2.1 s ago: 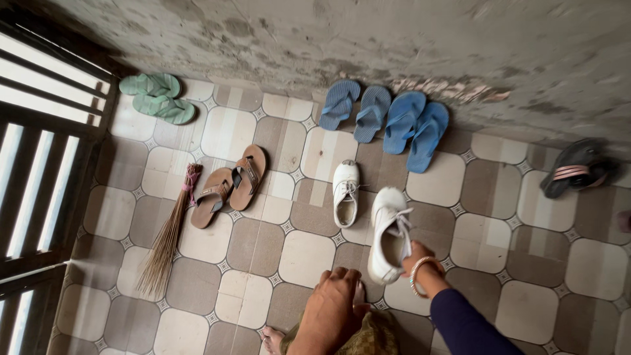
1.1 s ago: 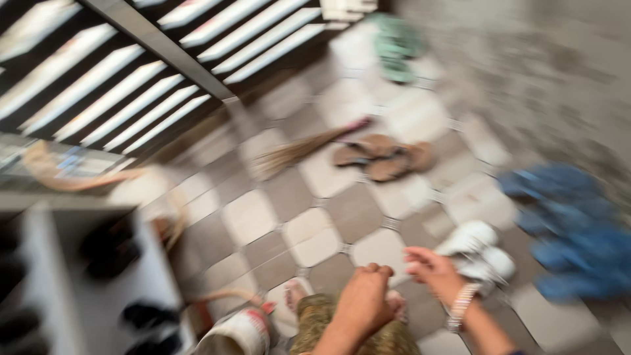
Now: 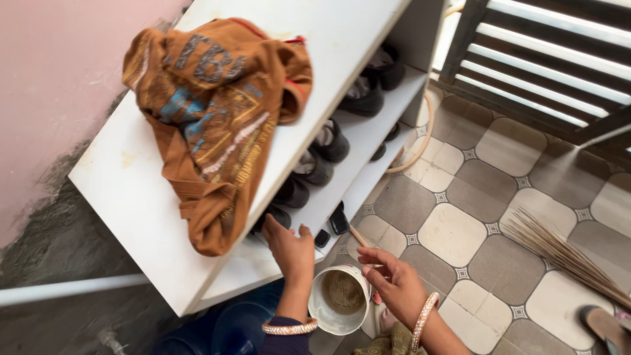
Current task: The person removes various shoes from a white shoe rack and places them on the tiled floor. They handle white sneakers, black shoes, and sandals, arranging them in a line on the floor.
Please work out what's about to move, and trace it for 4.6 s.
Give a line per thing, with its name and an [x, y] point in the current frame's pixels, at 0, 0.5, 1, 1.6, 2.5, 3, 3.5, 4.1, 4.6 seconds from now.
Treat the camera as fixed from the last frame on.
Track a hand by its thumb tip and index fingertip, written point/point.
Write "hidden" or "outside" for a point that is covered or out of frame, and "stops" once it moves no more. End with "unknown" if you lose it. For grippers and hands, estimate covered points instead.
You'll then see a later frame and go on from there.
black strap shoe: [270, 220] [275, 214] [404, 239] outside outside outside stops
left hand: [303, 226]/[266, 213] [287, 225]/[279, 219] [411, 287]/[408, 272] outside outside outside outside outside [359, 190]/[347, 180]
right hand: [364, 271]/[360, 251] [371, 264]/[365, 251] [425, 290]/[420, 276] outside outside outside outside outside/[547, 350] [408, 226]/[404, 210]

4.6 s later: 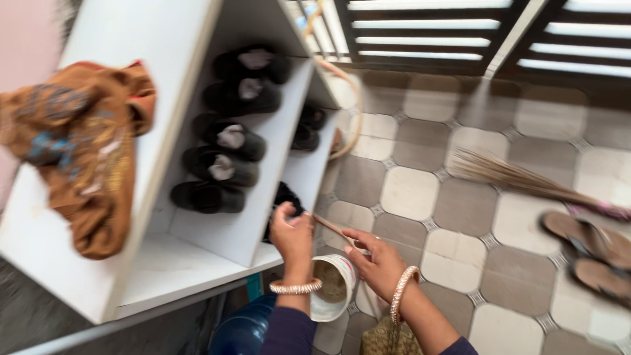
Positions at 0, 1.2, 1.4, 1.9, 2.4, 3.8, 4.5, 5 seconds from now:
black strap shoe: [208, 197] [386, 228] [453, 257] outside outside outside stops
black lace-up shoe with sock: [220, 168] [220, 168] [220, 168] [220, 168] [220, 168] [220, 168] [220, 168] [240, 157]
left hand: [307, 217]/[295, 209] [391, 277]/[387, 273] [439, 315]/[440, 310] outside outside outside [300, 189]/[284, 177] [267, 172]/[252, 164]
right hand: [347, 250]/[345, 232] [396, 262]/[396, 258] [449, 294]/[450, 291] outside outside outside [349, 228]/[349, 214] [360, 238]/[359, 229]

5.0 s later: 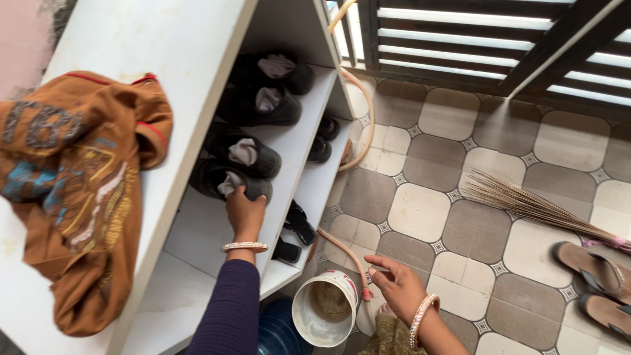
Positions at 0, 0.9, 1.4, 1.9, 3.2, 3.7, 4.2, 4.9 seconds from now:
black lace-up shoe with sock: [231, 183] [477, 285] outside outside outside stops
black lace-up shoe with sock: [243, 153] [243, 153] [243, 153] [243, 153] [243, 153] [243, 153] [243, 153] [277, 194]
left hand: [261, 195]/[244, 186] [445, 322]/[447, 319] outside outside outside outside outside [307, 192]/[284, 174]
right hand: [369, 272]/[367, 260] [458, 304]/[454, 296] outside outside outside outside outside [408, 295]/[404, 276]

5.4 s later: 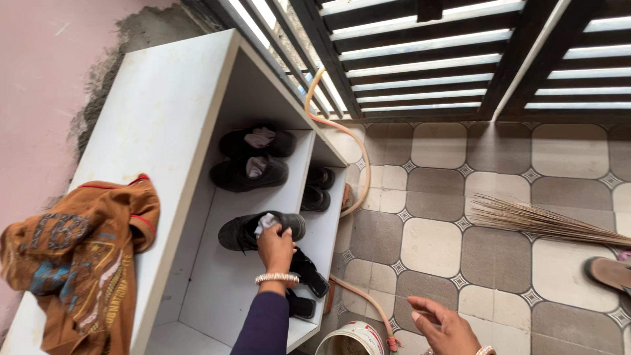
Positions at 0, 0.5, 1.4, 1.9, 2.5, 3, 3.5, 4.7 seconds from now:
black lace-up shoe with sock: [260, 231] [418, 283] outside outside outside stops
black lace-up shoe with sock: [249, 173] [249, 173] hidden hidden hidden hidden hidden [278, 157]
left hand: [291, 231]/[290, 230] [398, 330]/[407, 323] outside outside outside outside outside [318, 160]/[290, 143]
right hand: [415, 315]/[413, 302] [437, 337]/[442, 319] outside outside outside outside outside [412, 265]/[411, 250]

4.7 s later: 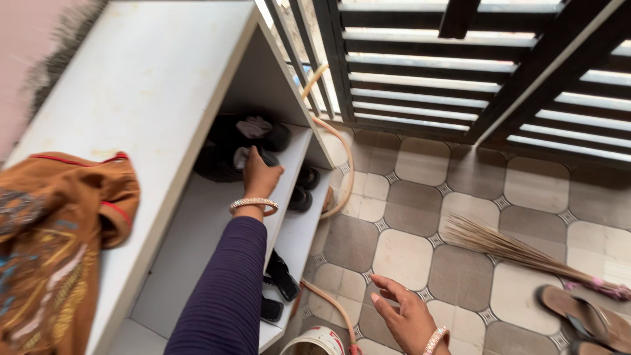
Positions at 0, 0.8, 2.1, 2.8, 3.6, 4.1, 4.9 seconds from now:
black lace-up shoe with sock: [235, 163] [280, 210] outside outside outside stops
left hand: [283, 167]/[252, 145] [312, 252]/[306, 253] outside outside outside outside outside
right hand: [374, 298]/[374, 279] [390, 304]/[387, 286] outside outside outside outside outside

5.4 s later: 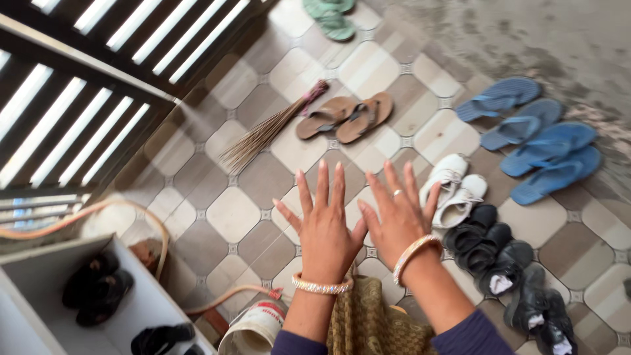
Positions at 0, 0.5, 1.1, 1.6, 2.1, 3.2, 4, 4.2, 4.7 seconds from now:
black lace-up shoe with sock: hidden hidden outside outside outside [81, 203] [453, 261] [485, 313] outside
left hand: [364, 210]/[337, 163] [272, 171]/[232, 141] [241, 184]/[178, 148] [122, 242]/[59, 239] [39, 251]/outside [160, 229]/[159, 227] [418, 322]/[418, 309] outside/[452, 337] outside
right hand: [366, 210]/[372, 177] [276, 166]/[281, 129] [238, 175]/[228, 131] [113, 225]/[87, 192] [17, 247]/outside [150, 208]/[156, 178] [432, 286]/[445, 282] [463, 338]/[477, 334] outside

